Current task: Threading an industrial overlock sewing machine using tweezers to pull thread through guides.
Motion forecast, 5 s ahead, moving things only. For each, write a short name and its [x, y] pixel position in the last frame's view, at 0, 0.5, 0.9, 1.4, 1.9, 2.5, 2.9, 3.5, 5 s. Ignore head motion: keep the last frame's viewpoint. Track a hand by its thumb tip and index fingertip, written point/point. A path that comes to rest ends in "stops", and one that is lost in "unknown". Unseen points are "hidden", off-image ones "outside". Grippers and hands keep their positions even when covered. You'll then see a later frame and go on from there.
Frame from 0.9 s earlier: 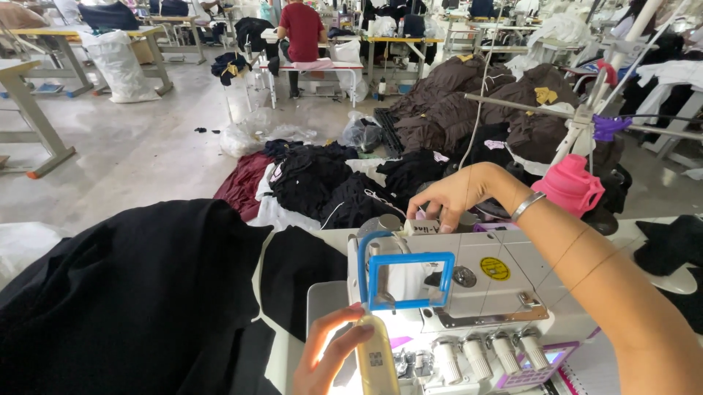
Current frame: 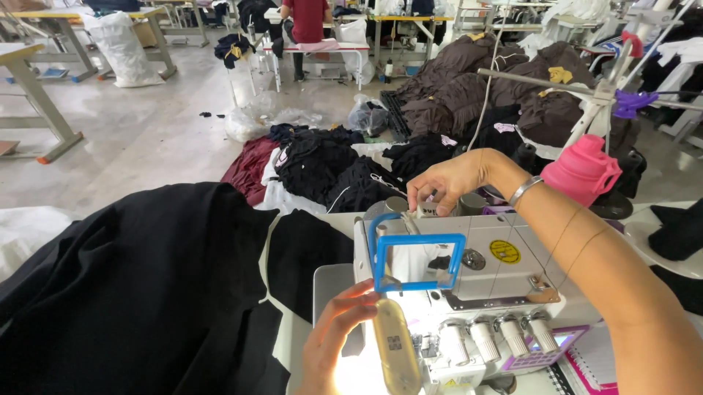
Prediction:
left hand: outside/[381, 313] [399, 363]/[382, 312] [412, 380]/[384, 309] [409, 355]/[385, 308] [362, 325]/[370, 311] [345, 314]/[348, 312] [348, 311]/[356, 317] [370, 310]/[378, 321] [397, 340]/[392, 311]
right hand: [438, 223]/[417, 215] [409, 207]/[420, 210] [405, 203]/[433, 218] [416, 203]/[428, 200] [414, 202]/[416, 208] [410, 204]/[425, 208] [409, 204]/[441, 212] [413, 206]/[421, 212] [409, 212]/[398, 213]

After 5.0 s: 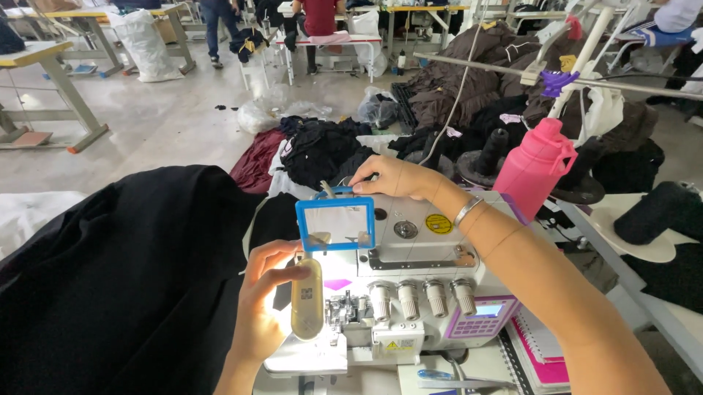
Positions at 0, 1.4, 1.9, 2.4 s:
right hand: [353, 189]/[347, 191] [544, 215]/[534, 205] unknown

